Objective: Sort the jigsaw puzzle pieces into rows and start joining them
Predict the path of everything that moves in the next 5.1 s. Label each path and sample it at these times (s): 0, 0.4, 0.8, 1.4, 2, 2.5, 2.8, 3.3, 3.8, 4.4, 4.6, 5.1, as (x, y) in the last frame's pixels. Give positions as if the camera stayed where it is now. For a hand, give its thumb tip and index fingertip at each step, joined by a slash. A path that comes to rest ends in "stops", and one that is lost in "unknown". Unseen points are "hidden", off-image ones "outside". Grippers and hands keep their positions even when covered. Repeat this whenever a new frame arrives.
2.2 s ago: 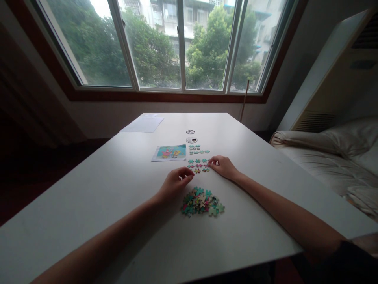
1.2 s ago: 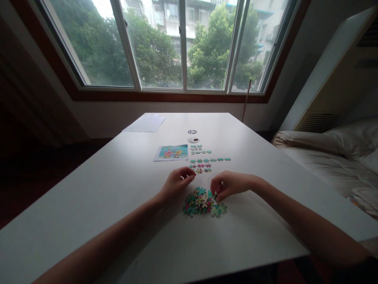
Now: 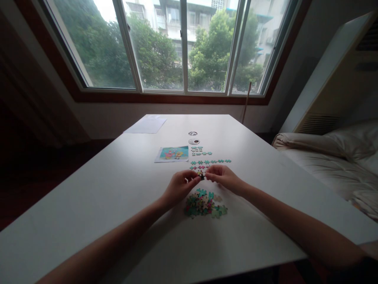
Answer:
dark green puzzle piece: (202, 177) (204, 171) (211, 160) (207, 148) (206, 150) stops
teal puzzle piece: hidden hidden hidden hidden hidden (210, 195) (210, 195) (212, 193) (210, 186) (203, 177) (202, 175) (209, 167)
right hand: (205, 176)/(207, 178) (208, 170)/(209, 174) (215, 160)/(215, 163) (210, 147)/(211, 149) (206, 149)/(207, 149) (207, 147)/(207, 147) (210, 185)/(209, 181) (215, 196)/(212, 191) (212, 185)/(210, 184) (208, 176)/(206, 177) (206, 180)/(206, 181) (212, 170)/(212, 173)

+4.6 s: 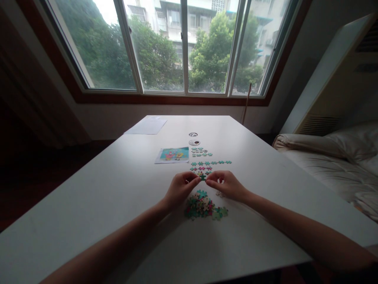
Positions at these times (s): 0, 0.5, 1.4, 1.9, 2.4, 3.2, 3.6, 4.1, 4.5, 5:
teal puzzle piece: (203, 177) (210, 169) (209, 148) (211, 146) (206, 148) stops
turquoise puzzle piece: (202, 193) (202, 193) (202, 193) (202, 193) (202, 193) (202, 193) (206, 191) (205, 188) (205, 192) (204, 183)
right hand: (207, 182)/(206, 183) (213, 172)/(213, 174) (211, 150)/(211, 151) (210, 147)/(211, 147) (207, 147)/(206, 146) (204, 156)/(202, 156) (208, 189)/(205, 189) (208, 189)/(205, 186) (209, 194)/(206, 190) (205, 186)/(204, 180)

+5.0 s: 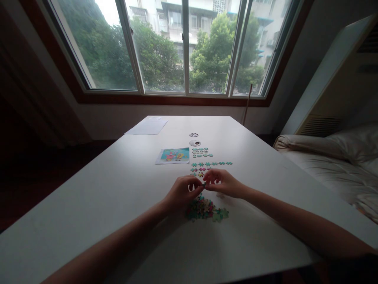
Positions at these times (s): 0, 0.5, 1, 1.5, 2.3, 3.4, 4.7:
turquoise puzzle piece: (204, 185) (203, 178) (210, 167) (212, 163) (213, 149) stops
green puzzle piece: hidden hidden hidden hidden (193, 191) (195, 177) (209, 164)
left hand: (202, 187)/(202, 190) (200, 182)/(201, 184) (196, 192)/(203, 193) (195, 189)/(198, 189) (193, 191)/(195, 190) (193, 177)/(193, 177) (193, 181)/(196, 181)
right hand: (205, 187)/(204, 181) (207, 180)/(207, 182) (212, 170)/(212, 172) (214, 166)/(214, 168) (215, 150)/(214, 147) (211, 148)/(210, 147) (212, 168)/(211, 170)

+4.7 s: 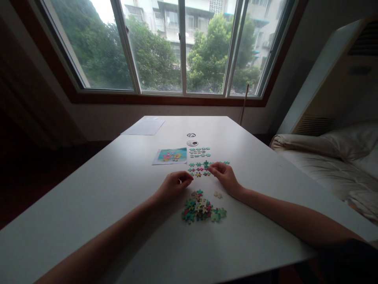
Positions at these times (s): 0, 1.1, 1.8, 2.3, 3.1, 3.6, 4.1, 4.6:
green puzzle piece: (206, 164) (214, 150) stops
dark multicolored puzzle piece: hidden (195, 192) (193, 188) (195, 177) (213, 161) (213, 164) (214, 169) (213, 168)
left hand: (191, 181)/(193, 181) (194, 196)/(198, 193) (193, 188)/(196, 190) (196, 178)/(196, 179) (194, 182)/(194, 181) (193, 184)/(195, 185) (193, 187)/(196, 188) (194, 189)/(199, 187)
right hand: (209, 168)/(209, 170) (214, 150)/(214, 149) (213, 147)/(212, 147) (204, 182)/(204, 183) (215, 165)/(215, 167) (215, 167)/(216, 169) stops

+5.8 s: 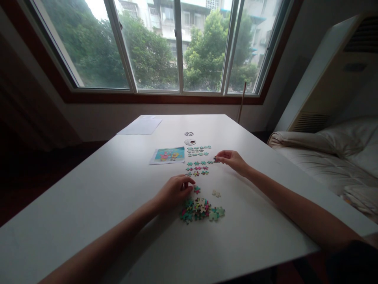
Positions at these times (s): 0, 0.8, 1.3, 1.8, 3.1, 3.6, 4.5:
dark multicolored puzzle piece: (215, 159) (207, 150) stops
teal and pink puzzle piece: (197, 190) (197, 190) (197, 190) (197, 190) (201, 182) (214, 163) (215, 169)
left hand: (192, 187)/(196, 186) (191, 187)/(196, 186) (190, 188)/(196, 186) (195, 190)/(199, 186) (201, 182)/(199, 183) (193, 180)/(193, 181) (194, 181)/(194, 182)
right hand: (216, 159)/(216, 158) (206, 148)/(207, 148) (206, 150)/(207, 150) (208, 164)/(210, 164) (205, 182)/(206, 184) (219, 165)/(219, 167) (217, 170)/(217, 170)

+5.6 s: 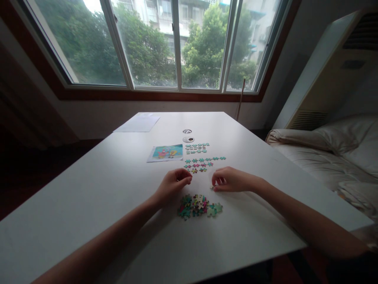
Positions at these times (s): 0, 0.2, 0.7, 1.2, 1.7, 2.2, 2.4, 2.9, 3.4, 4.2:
green puzzle piece with pale back: (213, 188) (209, 180) (203, 186) (198, 176) (200, 175) (203, 169) (205, 158) (211, 151) (209, 151) (207, 151)
left hand: (192, 178)/(192, 179) (194, 180)/(195, 181) (201, 188)/(200, 191) (197, 179)/(197, 182) (199, 180)/(198, 183) (196, 179)/(195, 181) stops
right hand: (216, 190)/(215, 188) (212, 180)/(211, 183) (205, 184)/(205, 186) (203, 178)/(202, 180) (203, 178)/(204, 181) (207, 172)/(207, 175) (209, 161)/(209, 164) (212, 152)/(214, 153) (211, 151)/(210, 150) (224, 213)/(219, 205)

